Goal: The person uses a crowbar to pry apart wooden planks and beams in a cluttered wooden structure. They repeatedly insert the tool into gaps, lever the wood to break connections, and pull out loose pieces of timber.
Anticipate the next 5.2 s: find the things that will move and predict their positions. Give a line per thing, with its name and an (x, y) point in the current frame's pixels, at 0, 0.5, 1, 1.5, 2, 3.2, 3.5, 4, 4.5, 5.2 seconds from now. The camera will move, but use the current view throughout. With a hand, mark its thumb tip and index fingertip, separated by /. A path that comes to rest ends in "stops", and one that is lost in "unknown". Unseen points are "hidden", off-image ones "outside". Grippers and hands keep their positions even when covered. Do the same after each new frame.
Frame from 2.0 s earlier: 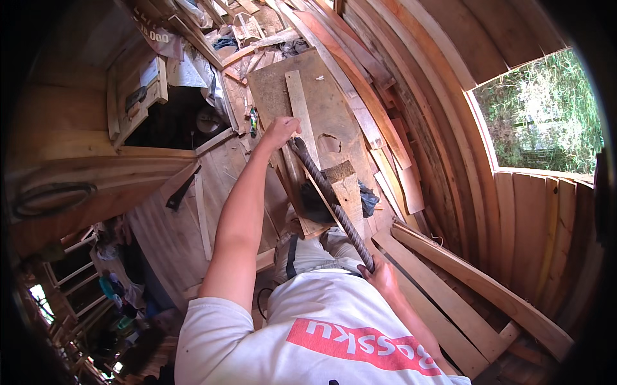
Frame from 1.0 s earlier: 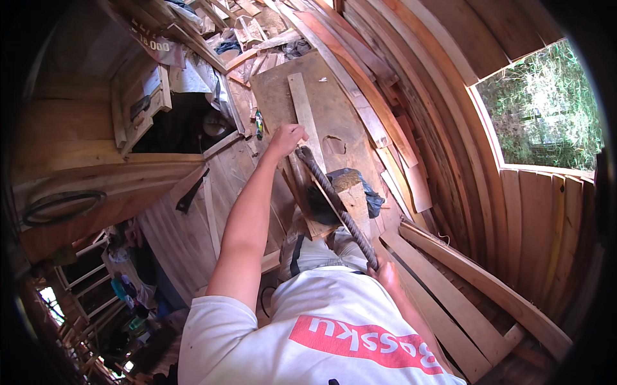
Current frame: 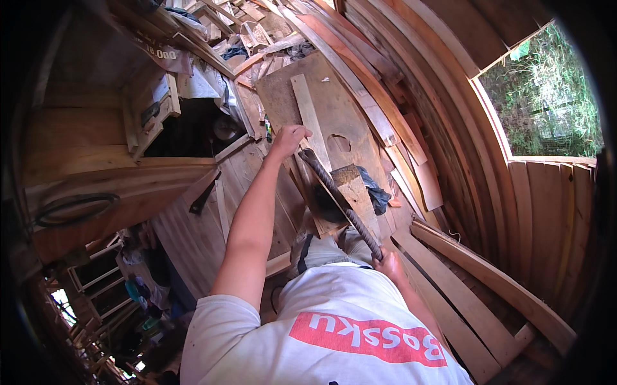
ribbed steel crowbar: (342, 203) (342, 203) (340, 201) (339, 202) (339, 206) (342, 218) (341, 220) (331, 220) (340, 224) (345, 245)
left hand: (303, 129)/(309, 132) (301, 128)/(308, 130) (302, 127)/(308, 130) (300, 128)/(307, 131) (299, 128)/(306, 132) (298, 128)/(305, 133) (297, 127)/(305, 131) (298, 115)/(307, 124) (271, 152)/(281, 164) (271, 188)/(277, 190)
right hand: (374, 259)/(377, 256) (372, 256)/(374, 250) (371, 252)/(372, 248) (369, 249)/(371, 244) (365, 246)/(367, 242) (359, 243)/(362, 239) (356, 241)/(360, 236) (357, 237)/(360, 232) (359, 243)/(363, 236) (362, 261)/(365, 252)

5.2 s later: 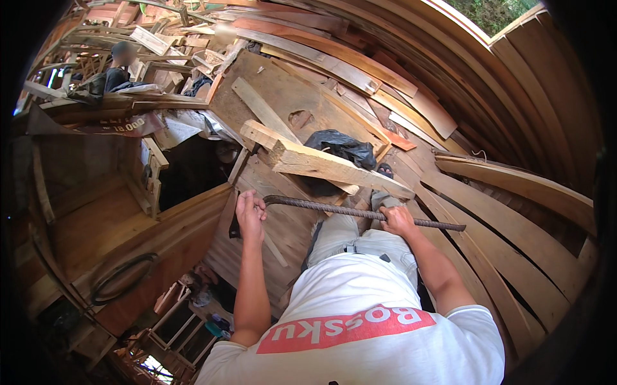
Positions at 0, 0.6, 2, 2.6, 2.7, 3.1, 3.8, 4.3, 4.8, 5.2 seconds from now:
ribbed steel crowbar: (359, 213) (375, 210) (372, 214) (324, 230) (313, 237) (270, 268) (295, 226) (346, 104) (357, 124) (360, 116)
left hand: (248, 192)/(256, 191) (262, 226)/(268, 222) (326, 241)/(329, 242) (317, 245)/(321, 244) (331, 241)/(335, 241) (389, 249)/(388, 257) (326, 207)/(327, 203) (341, 165)/(341, 163) (336, 163)/(335, 161) (355, 161)/(357, 159)
right hand: (383, 223)/(383, 212) (397, 220)/(398, 212) (397, 245)/(405, 238) (364, 248)/(363, 238) (359, 256)/(355, 247) (337, 295)/(347, 295) (369, 273)/(372, 266) (362, 157)/(361, 148) (384, 176)/(383, 174) (379, 172)/(377, 169)

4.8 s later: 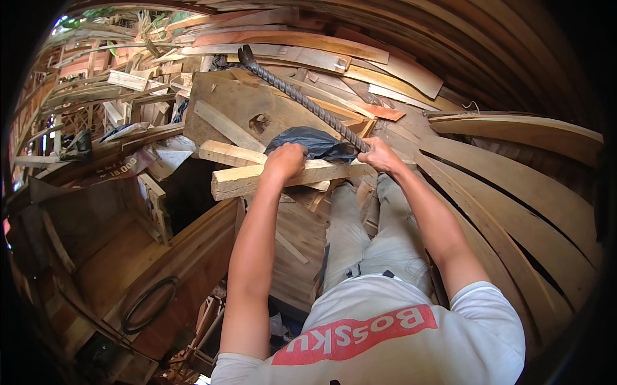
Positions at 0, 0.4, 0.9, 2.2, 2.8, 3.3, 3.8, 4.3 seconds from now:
ribbed steel crowbar: (316, 111) (311, 103) (311, 106) (410, 198) (426, 206) (412, 179) (443, 158) (436, 127)
long wooden beam with attached crosspiece: (307, 172) (314, 169) (313, 169) (321, 173) (345, 245) (401, 237) (425, 207) (421, 176)
left hand: (302, 157)/(302, 155) (324, 149)/(327, 146) (298, 145)/(298, 141) (264, 187)/(251, 172) (333, 281)/(316, 267) (384, 292)/(378, 250) (392, 254)/(413, 202) (393, 210)/(398, 193)
right hand: (360, 157)/(359, 155) (348, 156)/(347, 153) (352, 159)/(351, 157) (422, 243)/(430, 234) (436, 246)/(441, 243) (425, 249)/(434, 227) (427, 215)/(440, 193) (420, 189)/(432, 179)

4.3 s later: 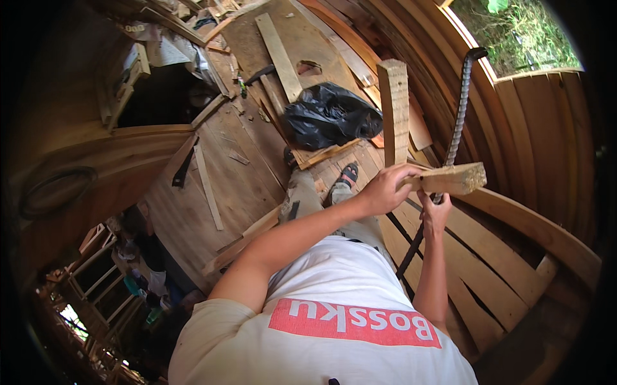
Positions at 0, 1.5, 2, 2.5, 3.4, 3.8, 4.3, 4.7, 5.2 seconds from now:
ribbed steel crowbar: (452, 154) (408, 151) (372, 177) (358, 103) (328, 39) (322, 38) (322, 38) (331, 32) (350, 35)
long wooden beam with attached crosspiece: (424, 180) (292, 106) (255, 93) (251, 68) (253, 53) (253, 55) (253, 53) (236, 47) (251, 45)
left hand: (409, 188)/(416, 178) (244, 83)/(249, 80) (183, 72)/(197, 75) (196, 60)/(212, 60) (202, 51)/(219, 51) (206, 51)/(222, 52) (209, 49)/(227, 51) (254, 69)/(252, 73) (314, 90)/(287, 79)
right hand: (419, 189)/(427, 188) (410, 215)/(414, 215) (401, 222)/(414, 213) (380, 123)/(401, 118) (335, 42)/(362, 41) (326, 39)/(351, 37) (328, 39)/(351, 37) (339, 32)/(361, 33) (363, 36)/(380, 38)

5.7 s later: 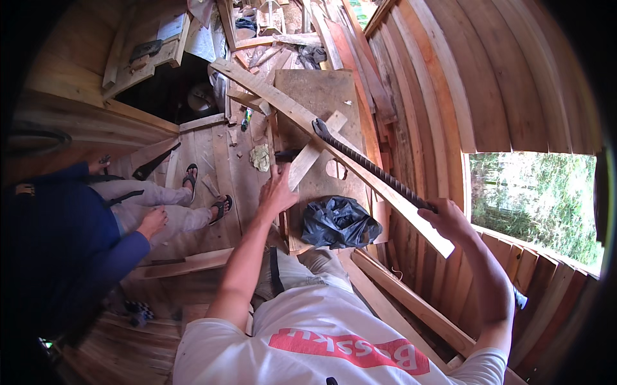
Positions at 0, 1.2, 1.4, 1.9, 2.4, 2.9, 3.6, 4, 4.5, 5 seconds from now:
ribbed steel crowbar: (410, 197) (418, 189) (421, 189) (430, 185) (435, 166) (437, 154) (435, 182) (432, 188) (426, 194) (418, 204)
long wooden beam with attached crosspiece: (326, 138) (321, 131) (321, 130) (320, 134) (306, 130) (307, 129) (310, 127) (317, 128) stops
short flat wooden plank: (313, 150) (349, 198) (346, 180) (333, 179) (316, 176) (317, 173) (313, 167) stops
left hand: (292, 194)/(287, 162) (307, 237)/(313, 207) (307, 228)/(309, 197) (299, 220)/(302, 190) (288, 217)/(292, 192) (289, 211)/(293, 188) (287, 211)/(289, 185) (293, 207)/(288, 179) (322, 152)/(313, 113) (318, 155)/(310, 115)
right hand: (422, 214)/(427, 214) (430, 202)/(437, 203) (429, 201)/(437, 203) (438, 195)/(446, 196) (446, 173)/(459, 177) (447, 161)/(460, 163) (444, 198)/(455, 191) (444, 204)/(448, 194) (443, 207)/(441, 199) (437, 217)/(432, 208)

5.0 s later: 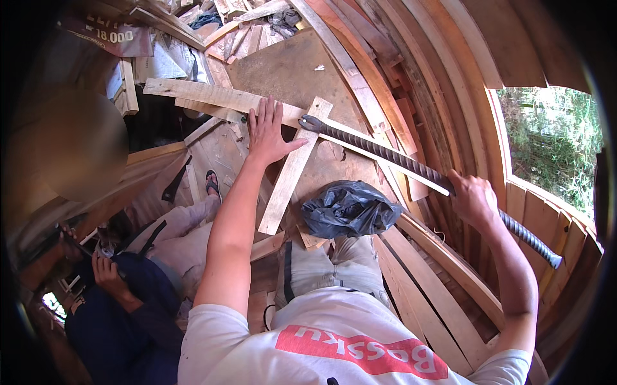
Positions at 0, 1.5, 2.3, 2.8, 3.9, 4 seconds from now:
ribbed steel crowbar: (434, 177) (405, 168) (388, 191) (383, 209) (379, 224) (378, 219)
left hand: (303, 142)/(278, 101) (300, 128)/(304, 115) (300, 125)/(302, 118) (299, 119)/(299, 118) (299, 226)/(298, 224) (300, 224)/(299, 222)
right hand: (461, 193)/(453, 180) (426, 187)/(429, 177) (419, 230)/(426, 226) (401, 261)/(408, 260) (396, 263)/(403, 265) (398, 262)/(405, 264)

